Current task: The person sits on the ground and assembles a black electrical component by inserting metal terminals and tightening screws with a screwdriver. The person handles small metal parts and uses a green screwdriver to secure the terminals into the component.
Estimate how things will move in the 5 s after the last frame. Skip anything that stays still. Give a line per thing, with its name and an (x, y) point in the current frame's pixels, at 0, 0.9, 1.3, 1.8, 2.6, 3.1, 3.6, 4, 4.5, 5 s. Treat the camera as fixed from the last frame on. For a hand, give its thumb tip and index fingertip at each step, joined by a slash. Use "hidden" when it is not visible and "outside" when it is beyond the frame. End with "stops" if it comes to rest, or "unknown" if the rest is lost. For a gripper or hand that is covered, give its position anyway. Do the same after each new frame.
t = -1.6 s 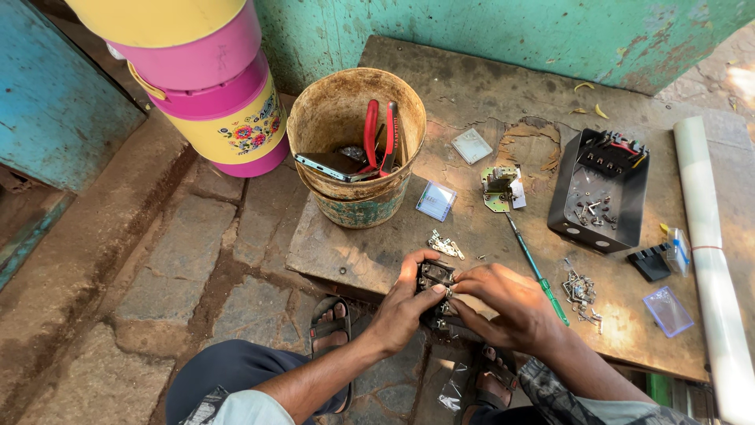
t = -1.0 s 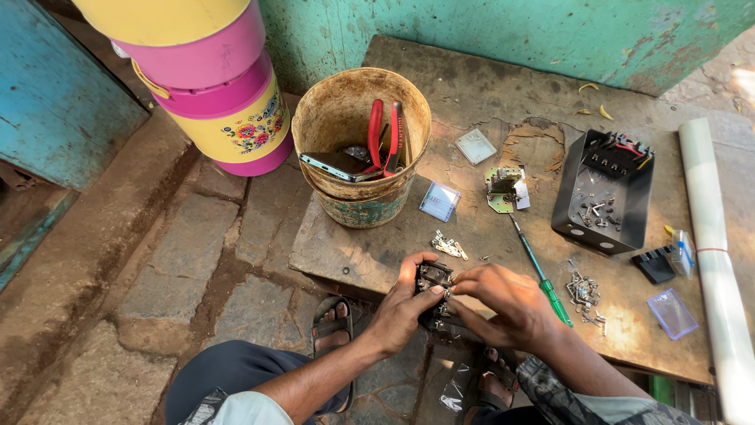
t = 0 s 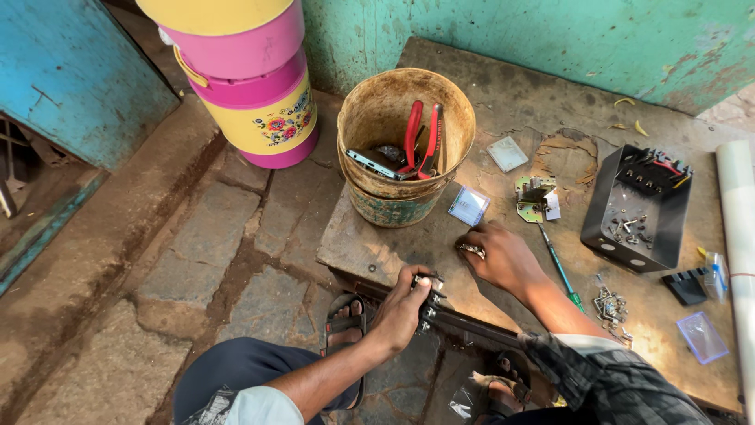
black terminal block component: (427, 303) (440, 300) (444, 301) stops
small metal terminal strip: (474, 250) (453, 280) (457, 283) stops
left hand: (425, 280)/(426, 274) (435, 276)/(437, 263) (441, 279)/(438, 264) stops
right hand: (468, 256)/(460, 244) (460, 290)/(462, 277) (463, 292)/(466, 278) (466, 290)/(466, 275) (466, 296)/(466, 281) (465, 294)/(466, 282) stops

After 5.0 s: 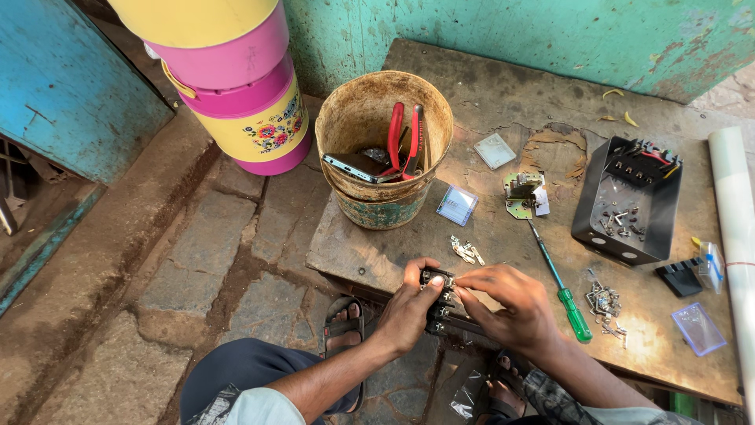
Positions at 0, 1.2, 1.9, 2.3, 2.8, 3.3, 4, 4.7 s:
left hand: (437, 278)/(434, 264) (437, 284)/(440, 271) (415, 274)/(419, 260) (442, 281)/(446, 267) (439, 282)/(440, 267) stops

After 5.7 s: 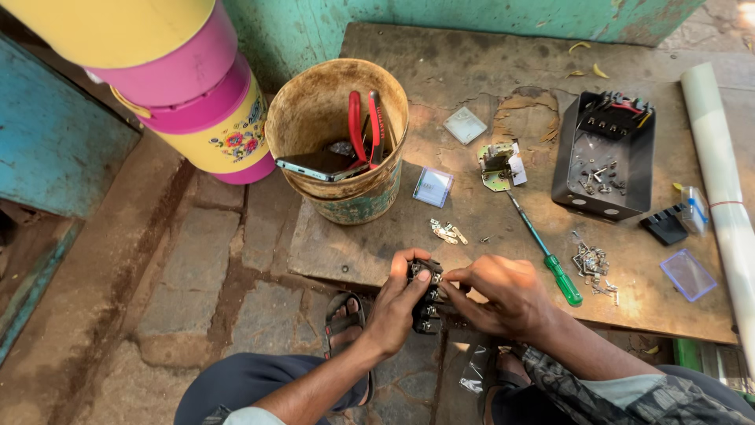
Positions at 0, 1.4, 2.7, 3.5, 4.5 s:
black terminal block component: (426, 296) (424, 294) (426, 281) (453, 278) (446, 269)
left hand: (424, 273)/(426, 257) (408, 262)/(424, 253) (435, 282)/(416, 262) (475, 281)/(447, 246) (449, 247)/(448, 248)
right hand: (445, 292)/(449, 278) (445, 289)/(449, 275) (441, 310)/(447, 283) (623, 258)/(627, 255) (605, 242)/(590, 252)

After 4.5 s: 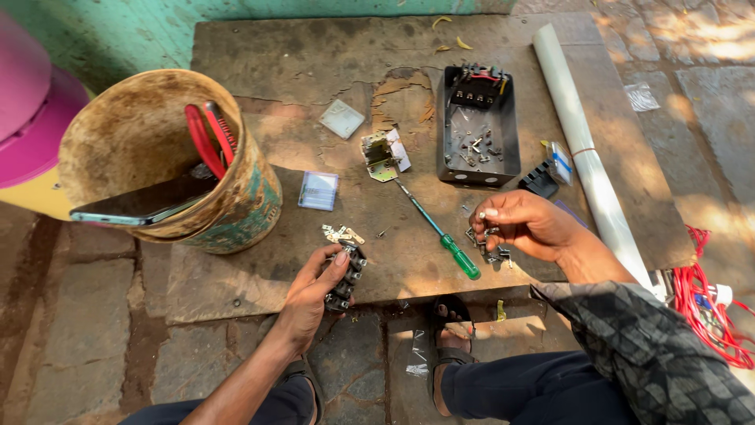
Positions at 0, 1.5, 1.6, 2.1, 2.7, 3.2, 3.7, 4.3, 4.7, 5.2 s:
black terminal block component: (344, 277) (360, 289) (361, 290) (359, 290) (367, 286) (403, 246) (402, 247) (399, 250) (397, 244) (398, 244)
small metal screw: (481, 215) (384, 276) (380, 278) (375, 274) hidden hidden hidden hidden hidden hidden
left hand: (339, 256)/(347, 251) (338, 258)/(371, 260) (340, 258)/(372, 264) (343, 263)/(369, 267) (361, 272)/(368, 261) (403, 272)/(389, 238) (396, 269)/(389, 234) (395, 277)/(394, 230) (380, 260)/(393, 228) (397, 267)/(393, 222)
right hand: (492, 211)/(482, 222) (394, 281)/(392, 269) (389, 284)/(385, 272) (381, 284)/(381, 273) (386, 275)/(388, 266) (424, 252)/(425, 242) (420, 259)/(424, 249) (419, 259)/(421, 248) (412, 260)/(412, 251) (449, 254)/(461, 238)

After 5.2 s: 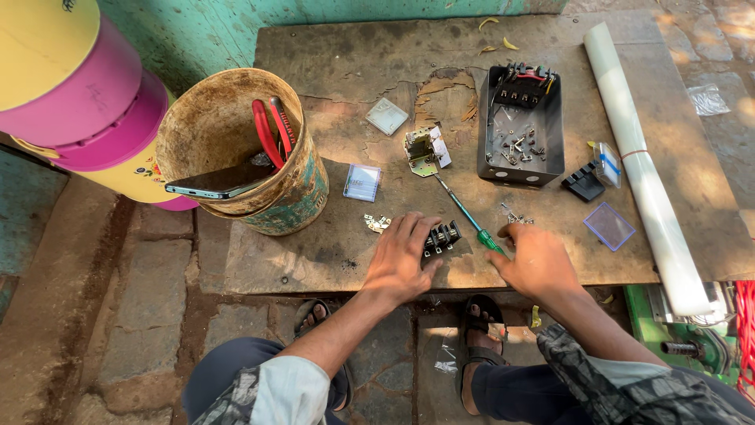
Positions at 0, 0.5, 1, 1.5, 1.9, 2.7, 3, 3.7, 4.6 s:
green screwdriver: (477, 228) (514, 193) (559, 192) (491, 221) (488, 225) (484, 221) (481, 219) (476, 212) (482, 214)
left hand: (437, 261)/(435, 218) (439, 261)/(446, 242) (437, 266)/(440, 255) (434, 269)/(441, 251) (434, 270)/(445, 249) (435, 272)/(445, 249) (437, 271)/(448, 248) (434, 268)/(441, 254) (418, 259)/(431, 240)
right hand: (489, 254)/(502, 239) (527, 203)/(536, 193) (569, 185)/(617, 144) (483, 226)/(526, 193) (476, 230)/(524, 202) (468, 228)/(513, 199) (465, 226)/(502, 193) (483, 218)/(491, 180) (494, 215)/(500, 169)

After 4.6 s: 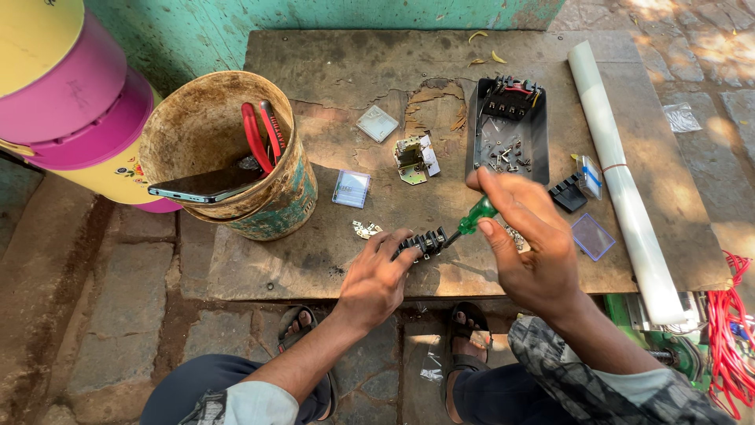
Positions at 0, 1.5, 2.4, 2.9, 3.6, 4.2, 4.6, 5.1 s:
green screwdriver: (467, 224) (535, 238) (541, 233) (537, 227) (527, 226) (513, 229) (522, 221) (511, 234)
left hand: (404, 268)/(416, 249) (390, 253)/(400, 236) stops
right hand: (479, 227)/(484, 181) (518, 247)/(519, 240) (524, 244)/(529, 238) (522, 234)/(519, 226) (514, 232)/(509, 225) (498, 235)/(500, 232) (506, 229)/(508, 225) (499, 247)/(501, 241)

